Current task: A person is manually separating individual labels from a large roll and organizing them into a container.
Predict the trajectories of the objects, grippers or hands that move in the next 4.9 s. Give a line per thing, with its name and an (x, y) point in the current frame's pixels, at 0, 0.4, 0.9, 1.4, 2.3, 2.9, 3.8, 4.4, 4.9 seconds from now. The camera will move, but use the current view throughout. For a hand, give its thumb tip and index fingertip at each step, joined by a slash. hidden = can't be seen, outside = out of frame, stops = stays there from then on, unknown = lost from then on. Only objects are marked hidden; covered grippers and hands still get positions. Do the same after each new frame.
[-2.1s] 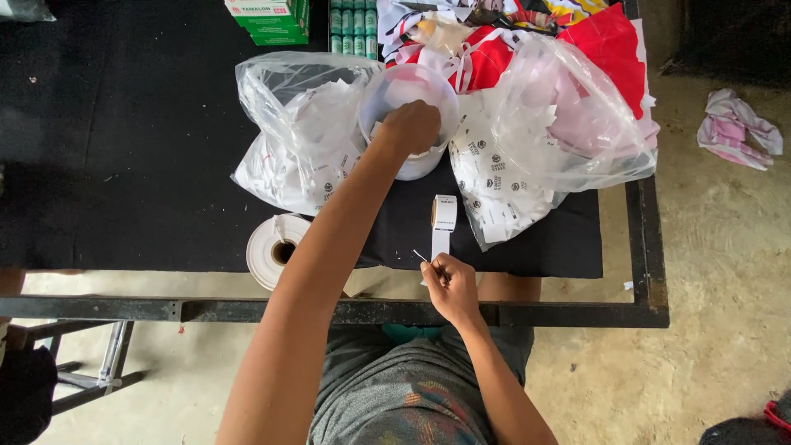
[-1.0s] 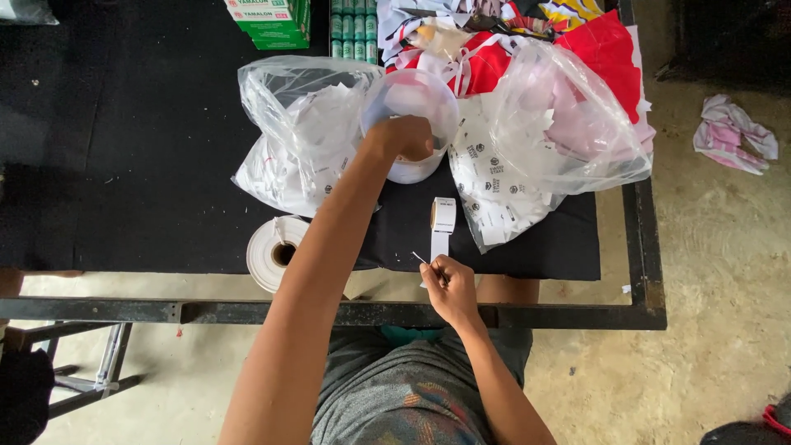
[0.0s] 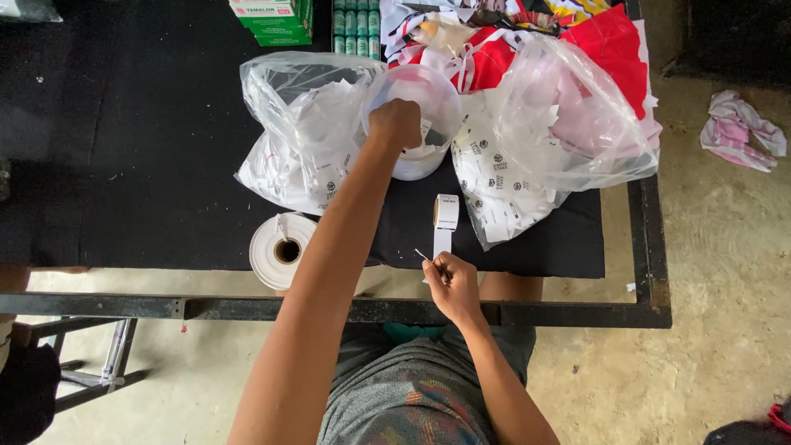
small black thread snips: (440, 271) (441, 272) (467, 268) (462, 267) (451, 272) (455, 269) (448, 277) (456, 271) (465, 246)
left hand: (408, 131)/(411, 130) (427, 89)/(433, 100) (418, 255)/(425, 249) (432, 284)/(421, 277) (427, 266)/(423, 275) (431, 269)/(424, 276) (408, 260)/(417, 256) (411, 265)/(410, 274) (409, 266)/(404, 276)
right hand: (427, 260)/(438, 286) (426, 262)/(443, 284) (457, 248)/(456, 261) (449, 250)/(445, 257) (437, 257)/(437, 264) (439, 256)/(442, 261) (433, 260)/(413, 259) (434, 261)/(428, 264) (450, 238)/(439, 234)

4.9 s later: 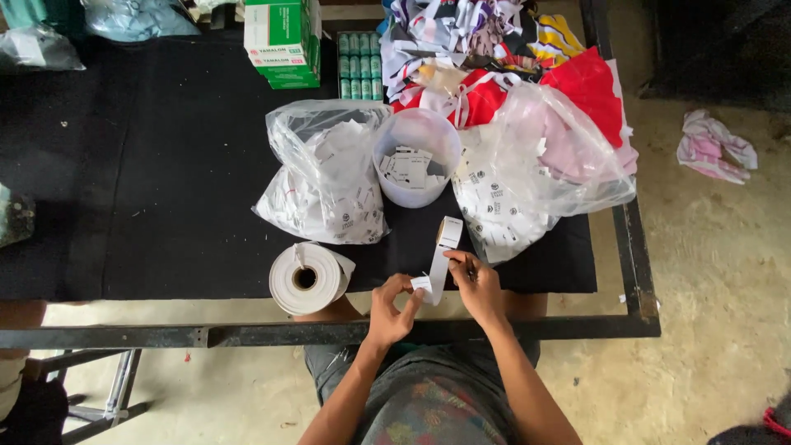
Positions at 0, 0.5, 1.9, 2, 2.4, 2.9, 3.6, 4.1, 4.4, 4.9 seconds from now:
small roll of white printed labels with trailing strip: (447, 240) (447, 235) (447, 225) stops
small black thread snips: (470, 268) (472, 263) (469, 273) (469, 273) (483, 268) (471, 268) (457, 266) (443, 283) stops
left hand: (420, 288)/(417, 297) (420, 295)/(415, 307) (431, 270)/(432, 276) (432, 275)/(431, 280) (434, 294)/(427, 297) (428, 300)/(418, 260) (426, 284)/(429, 275) stops
right hand: (456, 261)/(445, 258) (457, 259)/(445, 246) (444, 264)/(436, 264) (441, 268)/(439, 274) (451, 259)/(455, 272) (440, 260)/(441, 269) (438, 261)/(439, 270) (440, 288)/(434, 273) (442, 290)/(434, 277) (440, 289)/(427, 281)

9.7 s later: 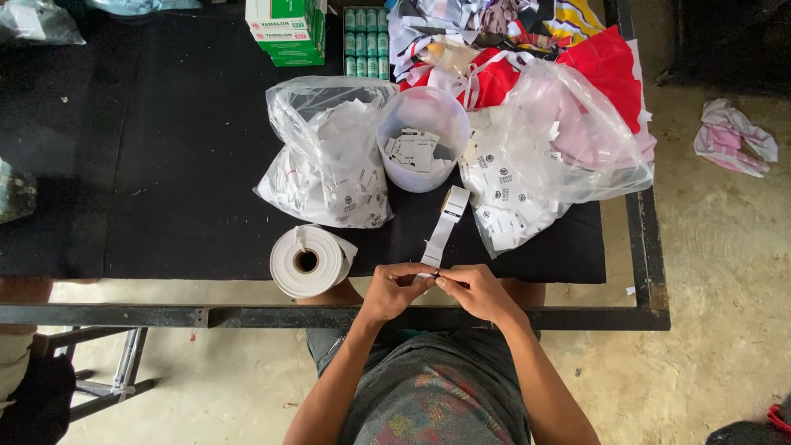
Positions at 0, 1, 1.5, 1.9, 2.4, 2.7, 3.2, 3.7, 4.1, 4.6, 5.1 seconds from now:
right hand: (439, 279)/(427, 269) (440, 279)/(428, 271) (440, 279)/(429, 271) (440, 279)/(430, 273) (439, 280)/(429, 277) (439, 280)/(429, 278) (441, 283)/(433, 282) (439, 283)/(430, 283) (439, 283)/(431, 285) (437, 282)/(430, 279) (438, 282)/(433, 271)

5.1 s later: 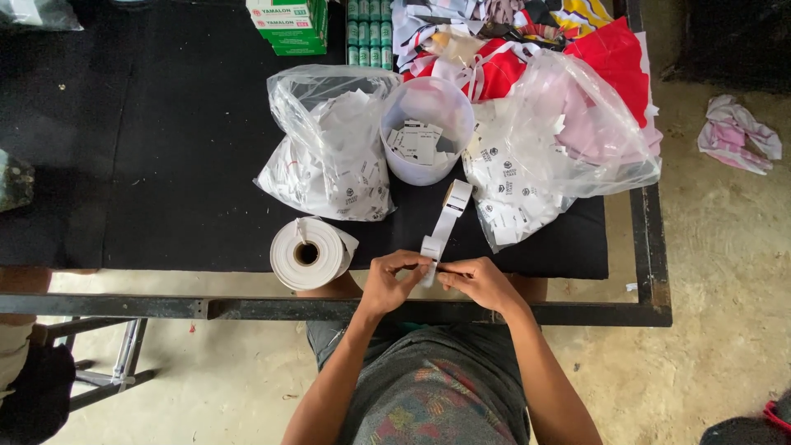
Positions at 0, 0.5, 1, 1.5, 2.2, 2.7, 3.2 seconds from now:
left hand: (427, 267)/(432, 258) (434, 276)/(438, 264) stops
right hand: (439, 277)/(434, 265) (448, 280)/(442, 267) (448, 277)/(439, 271) (448, 276)/(439, 270) (447, 277)/(439, 276) (445, 275)/(440, 280) (442, 276)/(443, 287)

